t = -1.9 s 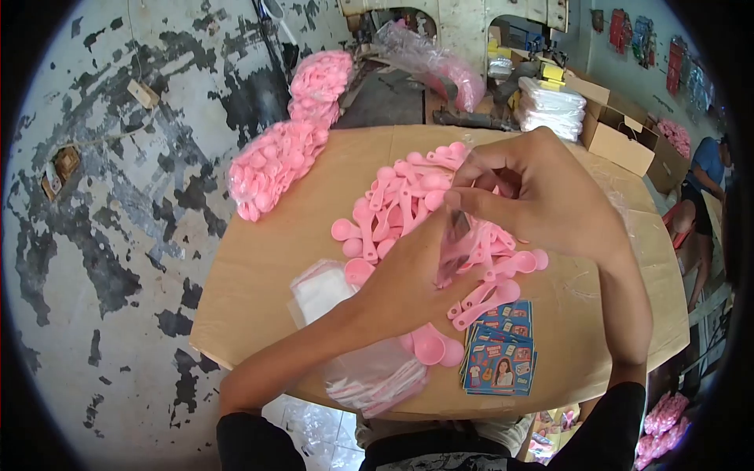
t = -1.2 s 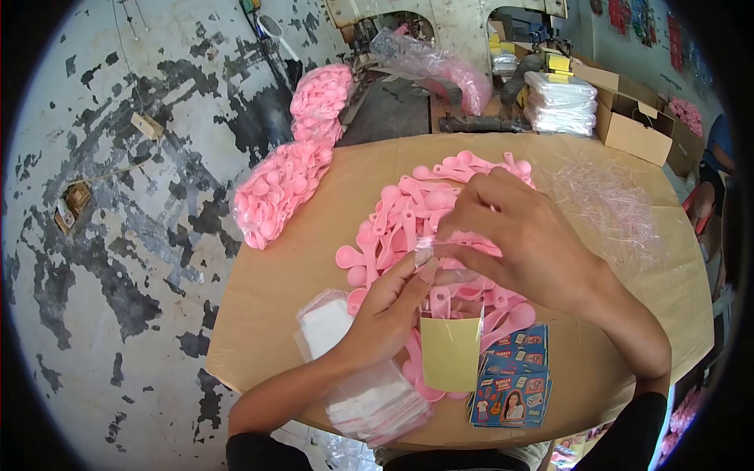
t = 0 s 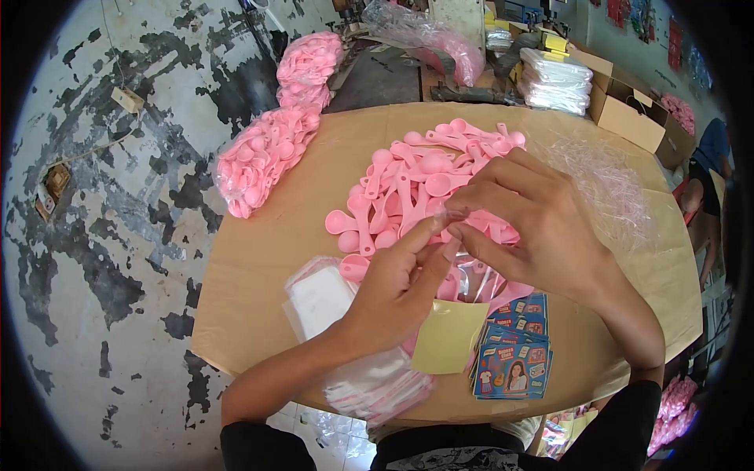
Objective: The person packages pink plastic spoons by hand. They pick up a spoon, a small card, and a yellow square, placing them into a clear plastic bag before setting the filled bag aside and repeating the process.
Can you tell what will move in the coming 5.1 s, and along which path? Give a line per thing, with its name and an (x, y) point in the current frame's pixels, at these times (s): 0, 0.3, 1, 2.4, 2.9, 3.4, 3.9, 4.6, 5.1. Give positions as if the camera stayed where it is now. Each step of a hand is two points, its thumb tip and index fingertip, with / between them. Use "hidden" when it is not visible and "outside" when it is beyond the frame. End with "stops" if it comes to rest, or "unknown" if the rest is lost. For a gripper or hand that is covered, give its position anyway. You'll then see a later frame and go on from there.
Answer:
clear bag with card and pink spoon: (457, 304) (452, 310) (458, 295) (458, 267) (458, 269) (453, 273) (608, 326) hidden hidden
clear plastic bag: hidden hidden hidden hidden hidden hidden hidden (350, 345) (401, 342)
left hand: (451, 250)/(461, 219) (452, 263)/(462, 233) (437, 223)/(453, 209) (442, 230)/(457, 213) (430, 234)/(447, 222) (435, 255)/(434, 247) (338, 318)/(354, 281) (360, 397)/(358, 389) (463, 409)/(484, 332)
right hand: (469, 228)/(472, 210) (467, 235)/(472, 220) (621, 117)/(609, 108) (485, 229)/(469, 213) (504, 239)/(482, 236) (517, 250)/(491, 251) (607, 292)/(590, 277) (402, 345)/(413, 333) (499, 329)/(479, 319)

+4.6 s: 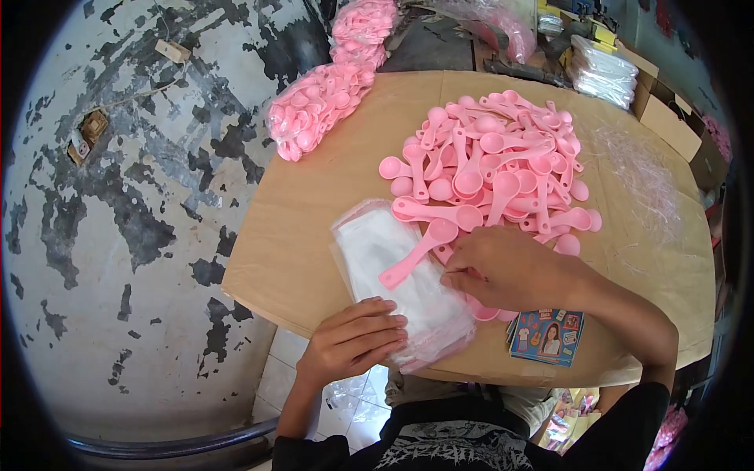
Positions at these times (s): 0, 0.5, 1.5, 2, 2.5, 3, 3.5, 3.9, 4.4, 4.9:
clear plastic bag: (398, 283) (467, 260) (427, 154) (439, 129) (449, 155) (426, 137) (416, 132) (411, 129) (431, 137) (426, 138)
blue printed card with yellow back: hidden hidden (542, 208) (502, 194) (452, 160) (399, 133) (385, 129) (377, 127) (401, 137) (406, 139)
pink plastic spoon: (418, 252) (418, 252) (418, 252) (418, 252) (418, 252) (455, 264) (549, 172) (559, 163) (527, 144) (525, 151)
left hand: (399, 341)/(400, 330) (525, 331)/(540, 267) (484, 164)/(485, 149) (489, 168)/(498, 161) (459, 135)/(464, 108) (448, 131)/(430, 95) (426, 118)/(417, 93) (410, 115)/(405, 94) (440, 129)/(436, 106) (454, 138)/(443, 106)
right hand: (451, 285)/(461, 277) (555, 263)/(538, 250) (547, 223)/(534, 212) (520, 229)/(506, 214) (496, 188)/(482, 174) (483, 247)/(465, 236) (538, 190)/(526, 176) (550, 173)/(545, 162) (542, 164)/(531, 148) (544, 158)/(532, 148)

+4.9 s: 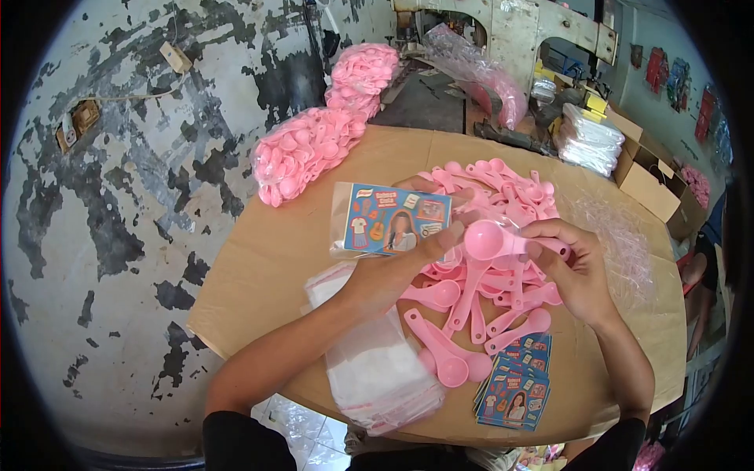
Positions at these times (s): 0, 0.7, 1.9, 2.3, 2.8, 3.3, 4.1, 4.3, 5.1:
clear plastic bag: (418, 221) (399, 223) (521, 234) (505, 268) (488, 304) (482, 323) (488, 278) (490, 286) (488, 296)
blue printed card with yellow back: (398, 220) (383, 222) (495, 239) (501, 296) (486, 338) (474, 360) (485, 310) stops
pink plastic spoon: (514, 244) (474, 238) (546, 229) (500, 270) (473, 308) (469, 323) (475, 281) (479, 278) (480, 284)
left hand: (447, 227)/(439, 188) (450, 237)/(435, 192) (462, 235)/(432, 177) (496, 328)/(510, 262) (459, 257)/(471, 236) (465, 276)/(477, 256) (465, 252)/(477, 243) (469, 252)/(480, 243) (467, 259)/(480, 252)
right hand: (530, 247)/(519, 236) (476, 264)/(485, 211) (579, 216)/(579, 202) (529, 231)/(528, 217) (500, 242)/(503, 215) (498, 261)/(503, 254) (530, 257)/(520, 244) (495, 274)/(485, 250) (523, 265)/(507, 256)

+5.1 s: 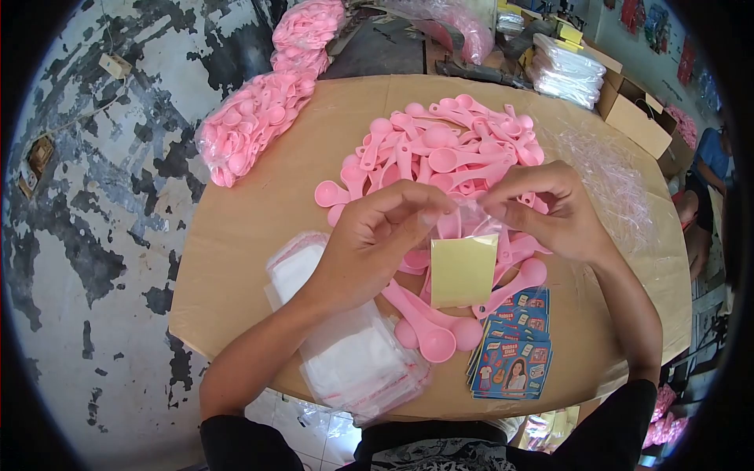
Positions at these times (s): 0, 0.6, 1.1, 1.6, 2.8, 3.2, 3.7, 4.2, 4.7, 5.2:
clear plastic bag: (464, 257) (477, 253) (602, 337) hidden hidden hidden hidden hidden hidden hidden
blue printed card with yellow back: (463, 271) (476, 269) (608, 352) hidden hidden hidden hidden hidden hidden hidden
clear plastic bag: hidden hidden hidden (345, 339) (410, 216) (339, 175) (346, 178) (391, 209) (358, 193) (377, 177)
blue printed card with yellow back: hidden hidden hidden hidden (511, 342) (517, 236) (465, 210) (454, 227) (451, 238) (457, 226)
left hand: (431, 214)/(447, 203) (447, 248)/(451, 221) (352, 311)/(371, 269) (353, 385)/(355, 370) (460, 228)/(464, 211) (391, 170)/(409, 160) (394, 177)/(401, 155) (437, 210)/(444, 197) (419, 195)/(455, 196) (400, 191)/(415, 162)
right hand: (504, 214)/(483, 204) (519, 203)/(501, 201) (609, 321)/(598, 302) (383, 345)/(400, 324) (534, 350)/(530, 324) (540, 247)/(528, 240) (478, 219)/(464, 212) (478, 245)/(461, 235) (467, 243)/(444, 232) (475, 233)/(456, 218)

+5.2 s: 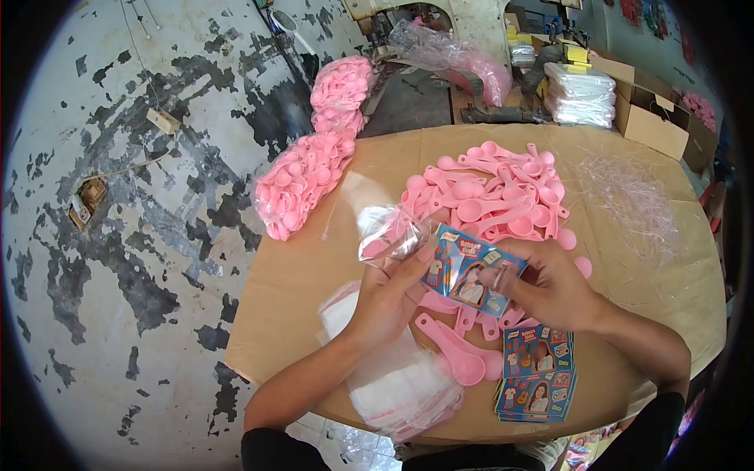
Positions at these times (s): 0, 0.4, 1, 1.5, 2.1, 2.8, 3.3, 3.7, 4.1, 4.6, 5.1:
clear plastic bag: (406, 235) (429, 261) (439, 267) (410, 265) (382, 237) (386, 230) (394, 236) (389, 228) (407, 232) (502, 257) (495, 283)
blue printed card with yellow back: (474, 270) (470, 271) (444, 267) (374, 262) (346, 234) (345, 229) (354, 237) (346, 232) (359, 239) (482, 278) (493, 339)
pink plastic spoon: (451, 350) (451, 350) (451, 350) (451, 350) (464, 358) (504, 317) (541, 202) (545, 172) (504, 227) (532, 230) (476, 303)
left hand: (424, 246)/(438, 219) (443, 265)/(453, 243) (437, 279)/(445, 227) (440, 274)/(431, 223) (386, 240)/(382, 200) (382, 231)/(379, 197) (401, 245)/(395, 206) (375, 225)/(372, 192) (389, 240)/(389, 196) (424, 232)/(400, 171) (502, 327)/(512, 280)
right hand: (487, 275)/(473, 263) (490, 275)/(482, 271) (483, 286)/(487, 287) (489, 271)/(476, 289) (492, 324)/(470, 322) (529, 288)/(523, 257) (526, 232)/(520, 223) (557, 179)/(538, 189) (532, 230)/(519, 228) (559, 180)/(557, 185) (510, 195)/(497, 186)

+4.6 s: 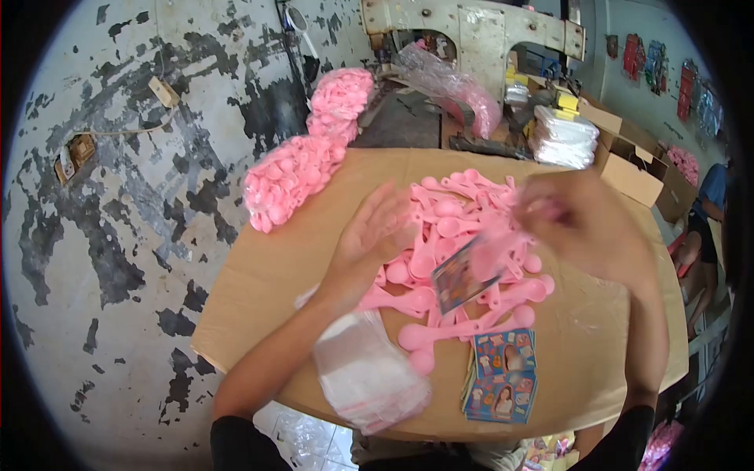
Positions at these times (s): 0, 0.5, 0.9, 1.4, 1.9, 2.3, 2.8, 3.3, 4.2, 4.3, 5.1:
clear plastic bag: (483, 259) (472, 284) (459, 286) (457, 307) (457, 316) (460, 299) (461, 276) (460, 271) (461, 289) (457, 287) hidden
blue printed card with yellow back: (465, 276) (468, 332) (457, 318) (451, 334) (451, 342) (457, 323) (462, 297) (457, 288) (459, 300) (455, 297) hidden
pink plastic spoon: (509, 241) (463, 301) (456, 290) (452, 305) (454, 307) (455, 294) (458, 265) (450, 261) hidden hidden hidden
left hand: (419, 233)/(398, 181) (476, 323)/(485, 287) (444, 253)/(455, 237) (449, 270)/(460, 270) (448, 282)/(455, 276) (446, 251)/(459, 248) (439, 237)/(454, 230) (435, 240)/(451, 224) (443, 265)/(452, 260) (444, 276)/(447, 260) outside
right hand: (535, 203)/(533, 207) (494, 211)/(483, 204) (473, 233)/(473, 215) (465, 259)/(467, 244) (470, 261)/(475, 249) (593, 177)/(586, 176) (477, 278)/(469, 261) (473, 253)/(462, 244) (505, 261)/(489, 265) (508, 246)/(493, 241) (636, 416)/(636, 402)

